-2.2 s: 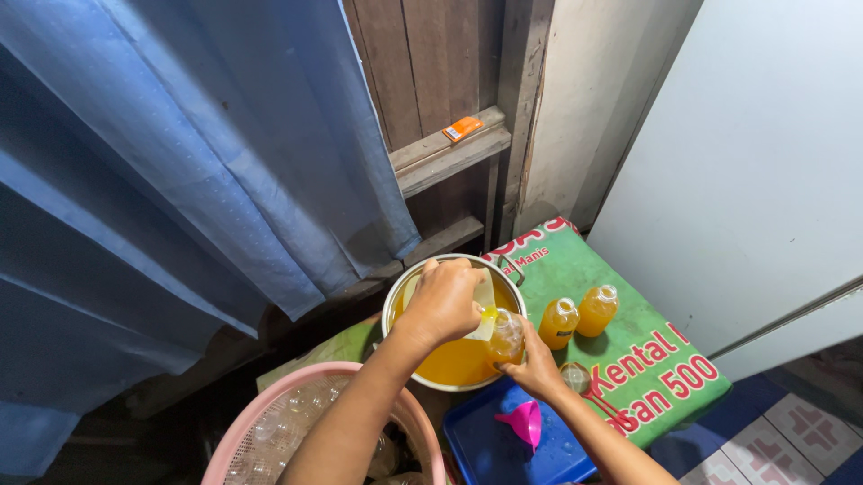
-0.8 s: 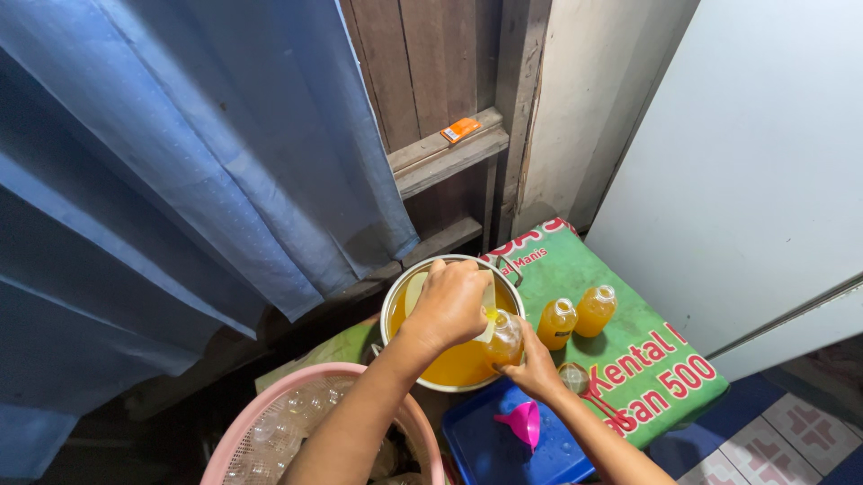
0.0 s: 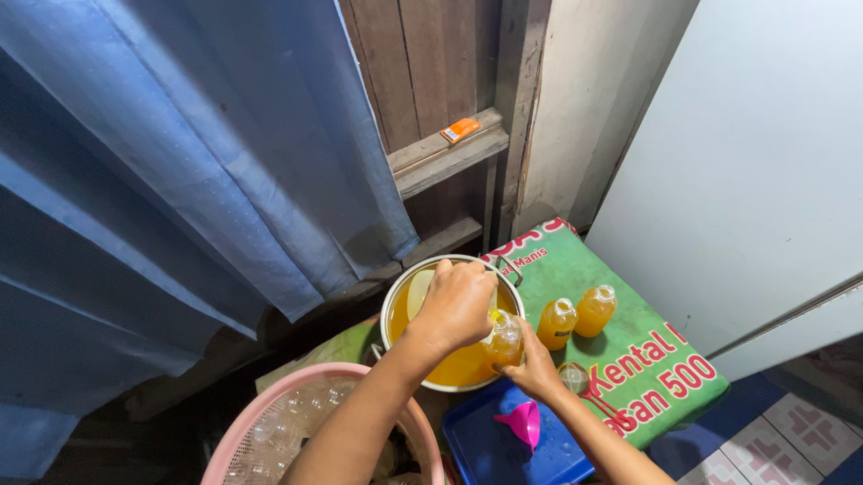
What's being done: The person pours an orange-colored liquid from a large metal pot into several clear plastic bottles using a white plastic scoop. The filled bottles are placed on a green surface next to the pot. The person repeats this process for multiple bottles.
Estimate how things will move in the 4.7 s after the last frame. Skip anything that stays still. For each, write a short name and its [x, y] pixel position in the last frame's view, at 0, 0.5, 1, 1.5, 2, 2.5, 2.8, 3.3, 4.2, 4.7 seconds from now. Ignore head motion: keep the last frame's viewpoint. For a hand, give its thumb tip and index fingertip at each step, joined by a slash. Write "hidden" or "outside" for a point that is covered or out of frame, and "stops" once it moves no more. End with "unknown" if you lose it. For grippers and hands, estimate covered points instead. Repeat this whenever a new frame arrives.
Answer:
white plastic scoop: [445, 296] [439, 296] [439, 293] [450, 294] [458, 300] [440, 306] [424, 312] [441, 331] [446, 316] [460, 310]
clear plastic bottle: [503, 339] [504, 340] [507, 340] [518, 351] [504, 340] stops
left hand: [486, 312]/[485, 296] [492, 311]/[490, 293] [493, 313]/[495, 301] [510, 329]/[509, 321] [479, 314]/[482, 301] [435, 316]/[427, 289] [441, 341]/[449, 331] [442, 340]/[442, 320] [436, 322]/[435, 289] [457, 313]/[460, 281]

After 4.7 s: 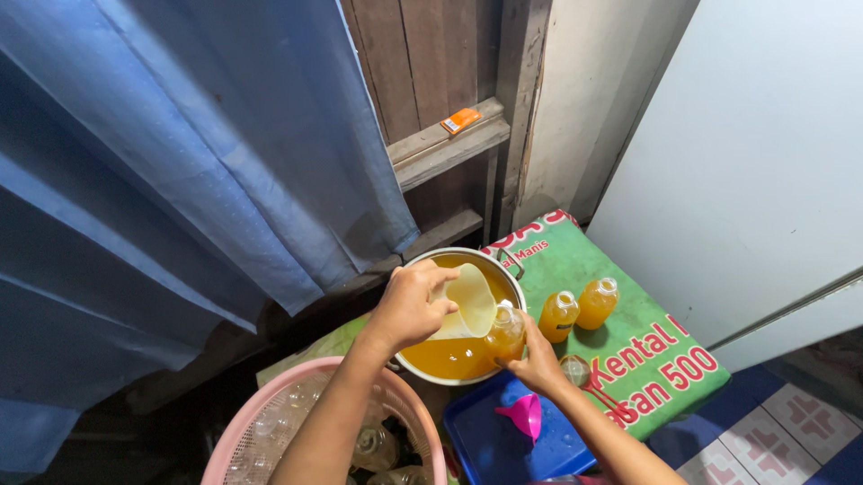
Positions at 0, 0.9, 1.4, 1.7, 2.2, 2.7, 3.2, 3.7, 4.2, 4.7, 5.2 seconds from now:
white plastic scoop: [458, 303] [465, 303] [469, 300] [469, 301] [469, 300] [468, 299] [467, 298] [457, 305] [446, 314] [468, 311] [476, 308]
clear plastic bottle: [506, 333] [506, 337] [505, 336] [505, 336] [505, 335] [506, 335] [505, 334] [502, 335] [520, 336] [561, 339] [596, 327]
left hand: [456, 306]/[458, 273] [469, 306]/[474, 279] [473, 305]/[481, 277] [473, 305]/[483, 278] [474, 306]/[484, 281] [475, 303]/[487, 282] [477, 303]/[485, 281] [445, 304]/[437, 275] [432, 326]/[415, 307] [458, 331]/[438, 312] [467, 330]/[446, 310]
right hand: [498, 357]/[517, 306] [498, 358]/[515, 308] [497, 358]/[515, 308] [499, 357]/[515, 307] [497, 357]/[514, 308] [496, 358]/[515, 307] [498, 358]/[515, 307] [495, 355]/[513, 306] [505, 355]/[528, 310] [546, 347]/[574, 316] [579, 334]/[617, 316]

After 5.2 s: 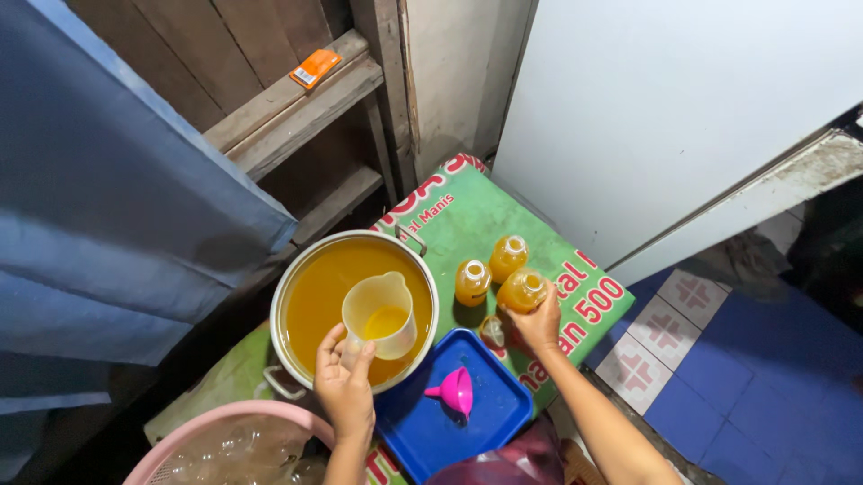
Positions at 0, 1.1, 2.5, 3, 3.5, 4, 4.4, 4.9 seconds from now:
white plastic scoop: [379, 315] [365, 335] [386, 334] [388, 335] [365, 331] [355, 335] [341, 355] [339, 376]
clear plastic bottle: hidden hidden hidden outside [318, 414] [351, 405] [368, 395] [379, 410]
left hand: [371, 345]/[344, 325] [355, 373]/[333, 353] outside/[286, 447] outside outside/[328, 427] outside/[373, 406] [376, 484]/[380, 403] [390, 484]/[377, 393]
right hand: [503, 304]/[540, 278] [417, 386]/[411, 381] [407, 376]/[405, 375] [405, 376]/[405, 378] [398, 379]/[395, 375] [399, 381]/[393, 355] [416, 392]/[388, 363] [375, 448]/[384, 362]

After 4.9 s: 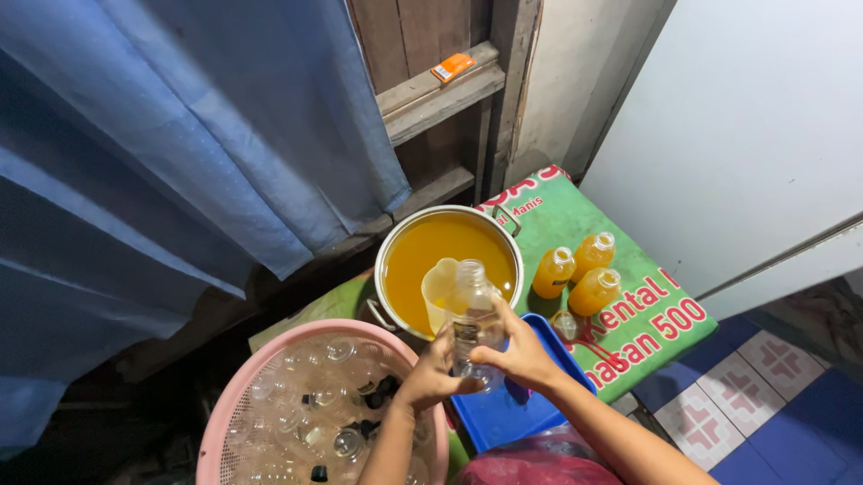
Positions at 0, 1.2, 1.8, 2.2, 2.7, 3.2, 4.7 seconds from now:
white plastic scoop: [446, 294] [433, 284] [420, 267] [418, 274] [444, 287] [433, 270] [460, 266]
clear plastic bottle: [476, 327] [505, 313] [503, 312] [502, 311] [502, 311] [498, 307] [499, 304]
left hand: [480, 386]/[474, 317] [431, 293]/[415, 280] [426, 286]/[421, 267] [435, 299]/[444, 285] [449, 299]/[443, 281] [417, 279]/[411, 257] [451, 265]/[452, 237]
right hand: [471, 355]/[483, 292] [488, 340]/[510, 290] [487, 339]/[513, 291] [487, 339]/[512, 291] [487, 340]/[512, 291] [487, 335]/[507, 285] [487, 332]/[503, 282]

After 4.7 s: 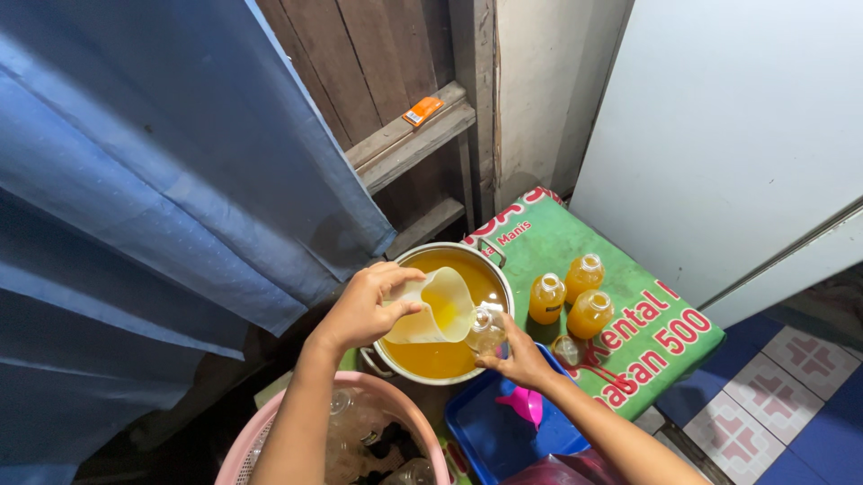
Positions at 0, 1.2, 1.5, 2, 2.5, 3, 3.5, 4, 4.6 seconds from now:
left hand: [422, 308]/[422, 278] [435, 302]/[441, 270] [434, 302]/[441, 271] [437, 301]/[444, 270] [438, 301]/[446, 269] [439, 302]/[448, 268] [441, 302]/[449, 270] [443, 303]/[452, 270] [445, 304]/[458, 271]

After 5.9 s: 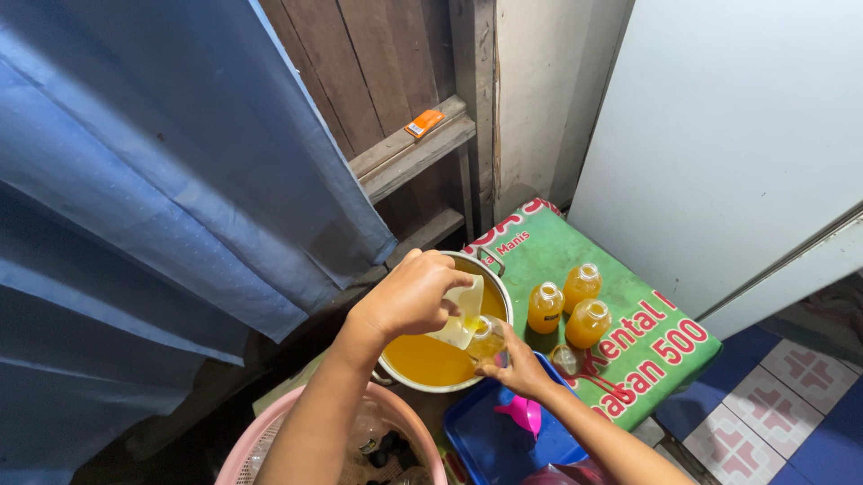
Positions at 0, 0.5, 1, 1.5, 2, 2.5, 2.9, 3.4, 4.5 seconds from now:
white plastic scoop: [453, 306] [449, 299] [430, 288] [420, 302] [406, 317] [422, 334] [432, 343] [418, 327] [436, 322]
left hand: [453, 311]/[472, 284] [464, 316]/[479, 292] [472, 317]/[483, 298] [407, 306]/[403, 283] [415, 340]/[426, 329] [438, 355]/[442, 339] [422, 350]/[412, 335] [394, 340]/[391, 316] [425, 326]/[422, 297]

